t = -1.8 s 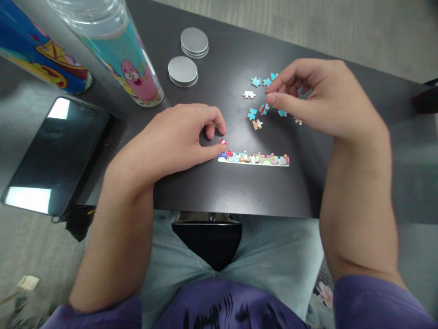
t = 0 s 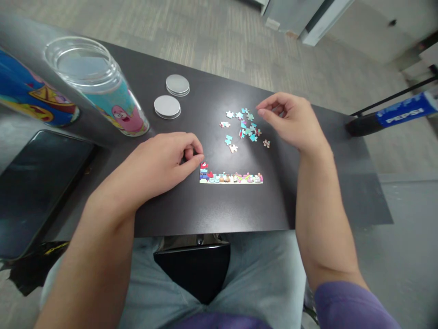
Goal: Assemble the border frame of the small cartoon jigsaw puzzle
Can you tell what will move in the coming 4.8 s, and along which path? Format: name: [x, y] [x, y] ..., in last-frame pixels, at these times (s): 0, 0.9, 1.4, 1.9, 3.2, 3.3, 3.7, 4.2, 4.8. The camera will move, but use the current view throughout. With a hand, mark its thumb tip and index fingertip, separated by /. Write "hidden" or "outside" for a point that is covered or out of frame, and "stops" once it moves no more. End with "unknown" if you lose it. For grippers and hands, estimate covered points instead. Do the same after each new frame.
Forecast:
red and teal edge puzzle piece: [242, 133] [242, 133] hidden hidden [241, 133] [241, 134] [234, 138] [205, 155] [206, 156]
red patterned edge puzzle piece: [259, 133] [259, 130] [204, 158] [204, 162] stops
left hand: [200, 158]/[198, 161] [203, 157]/[197, 159] [197, 150]/[196, 155] [197, 152]/[197, 155] [198, 156]/[194, 155] [197, 156]/[194, 156] [198, 158]/[195, 155] [193, 154]/[197, 155] [192, 155]/[197, 156]
right hand: [252, 114]/[254, 114] [251, 139]/[266, 131] [206, 162]/[210, 161] [206, 164]/[210, 161] [238, 137]/[245, 132] [234, 140]/[244, 133] [225, 144]/[241, 134] [193, 158]/[203, 149] [193, 155]/[208, 150]

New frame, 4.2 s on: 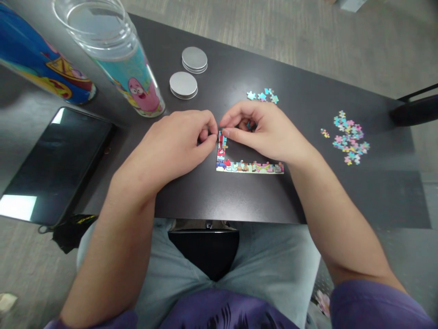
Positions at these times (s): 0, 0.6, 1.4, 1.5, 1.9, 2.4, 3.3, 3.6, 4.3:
left hand: [209, 139]/[212, 140] [208, 140]/[213, 142] [213, 140]/[211, 140] [213, 140]/[211, 140] [214, 140]/[209, 141] [216, 138]/[207, 142] stops
right hand: [210, 142]/[220, 133] [210, 139]/[225, 135] [268, 91]/[283, 93] [275, 90]/[287, 92] [283, 92]/[294, 97] [290, 89]/[287, 88] [282, 108]/[282, 109] [280, 116]/[288, 114] [272, 132]/[284, 130]

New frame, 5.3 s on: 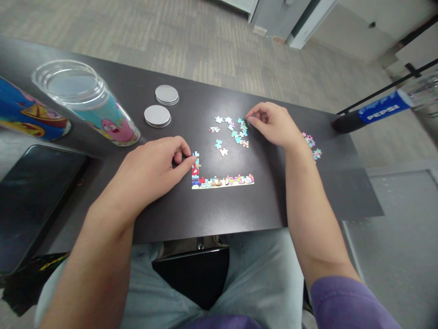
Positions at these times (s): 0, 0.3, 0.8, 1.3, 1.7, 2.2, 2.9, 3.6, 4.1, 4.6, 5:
teal green corner puzzle piece: [235, 134] [235, 134] [235, 134] [231, 137] [229, 141] [229, 143] [223, 144] [197, 150] stops
left hand: [191, 160]/[184, 162] [192, 159]/[185, 162] [192, 159]/[184, 161] [190, 157]/[185, 163] [189, 154]/[186, 162] [189, 154]/[185, 161] [190, 156]/[187, 160] [189, 163]/[190, 158] [189, 161]/[189, 155] [191, 160]/[193, 150] [191, 159]/[193, 151]
right hand: [244, 122]/[245, 121] [238, 130]/[247, 127] [236, 135]/[242, 130] [227, 143]/[235, 138] [224, 149]/[234, 142] [221, 154]/[229, 140] [216, 148]/[226, 142] [188, 150]/[197, 140] [192, 135]/[201, 130] [242, 110]/[251, 113] [231, 151]/[239, 138]

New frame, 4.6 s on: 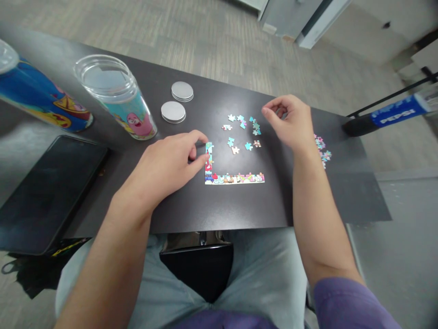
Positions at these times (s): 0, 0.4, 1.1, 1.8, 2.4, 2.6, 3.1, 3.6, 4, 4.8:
white and orange edge puzzle piece: [235, 150] [235, 150] [236, 136] stops
white puzzle piece with red tip: [227, 127] [227, 127] [227, 127] [227, 127] [227, 127] [227, 127] [227, 127] [227, 128] [228, 131] [244, 135]
turquoise puzzle piece: [231, 142] [231, 142] [237, 130] stops
turquoise edge puzzle piece: [248, 146] [248, 146] [248, 146] [245, 136] [249, 135] stops
left hand: [203, 156]/[205, 147] [204, 155]/[204, 148] [203, 155]/[203, 146] [200, 147]/[197, 137] [225, 107]/[222, 108] [226, 113]/[223, 115] [222, 117]/[223, 115] [225, 132]/[222, 127] [229, 133]/[222, 131] [251, 146]/[238, 138]
right hand: [255, 109]/[263, 112] [243, 149]/[250, 136] [231, 140]/[240, 137] [245, 141]/[251, 124] [247, 149]/[257, 141] [248, 138]/[258, 132] [255, 136]/[260, 132] [251, 133]/[256, 128] [249, 133]/[255, 129] [252, 129]/[254, 131]

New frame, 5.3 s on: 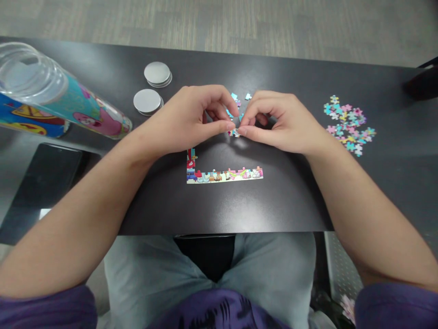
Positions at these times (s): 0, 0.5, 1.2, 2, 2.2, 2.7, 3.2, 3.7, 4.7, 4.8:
white and orange edge puzzle piece: hidden hidden [229, 129] [233, 135] [235, 132] [235, 136] [236, 138] [256, 150] [257, 164] [257, 164]
white puzzle piece with red tip: [231, 131] [232, 118] [217, 105] [217, 115] [217, 116] [220, 119] [221, 120] [222, 123] [224, 125] [225, 126]
pale green patterned puzzle piece: [237, 133] [246, 116] hidden hidden hidden hidden hidden [255, 114] stops
left hand: [249, 130]/[234, 122] [245, 123]/[230, 112] [233, 101]/[214, 94] [233, 111]/[216, 105] [233, 109]/[216, 107] [228, 115]/[218, 111] [230, 117]/[220, 110] [227, 119]/[223, 114] [243, 118]/[223, 116] [241, 117]/[222, 116]
right hand: [227, 138]/[242, 136] [237, 120]/[252, 120] [228, 132]/[226, 127] [232, 139]/[229, 138] [236, 138]/[230, 128] [231, 139]/[237, 136] [236, 142]/[234, 139] [256, 150]/[257, 150] [258, 160]/[253, 158] [258, 164]/[254, 158]

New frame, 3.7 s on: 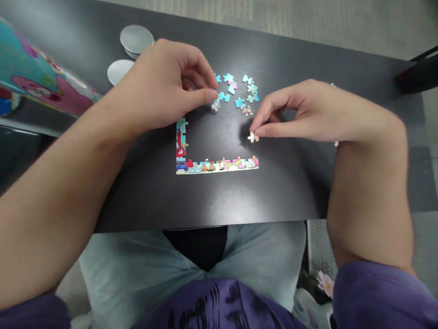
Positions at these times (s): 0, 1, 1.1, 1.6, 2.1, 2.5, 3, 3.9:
white and orange edge puzzle piece: [253, 137] [253, 153] stops
white puzzle piece with red tip: [216, 105] [218, 108] [218, 108] [220, 109] [239, 126] [257, 133] [254, 142] [254, 143]
left hand: [222, 101]/[217, 96] [241, 99]/[217, 99] [239, 98]/[216, 99] [233, 101]/[217, 100] [246, 127]/[236, 111] [237, 96]/[225, 93] [232, 94]/[221, 94] [233, 94]/[218, 93]
right hand: [253, 137]/[253, 138] [254, 149]/[249, 147] [254, 154]/[250, 147] [250, 155]/[249, 144] [233, 135]/[244, 120] [251, 142]/[253, 135] [248, 151]/[255, 143] [246, 147]/[256, 137]

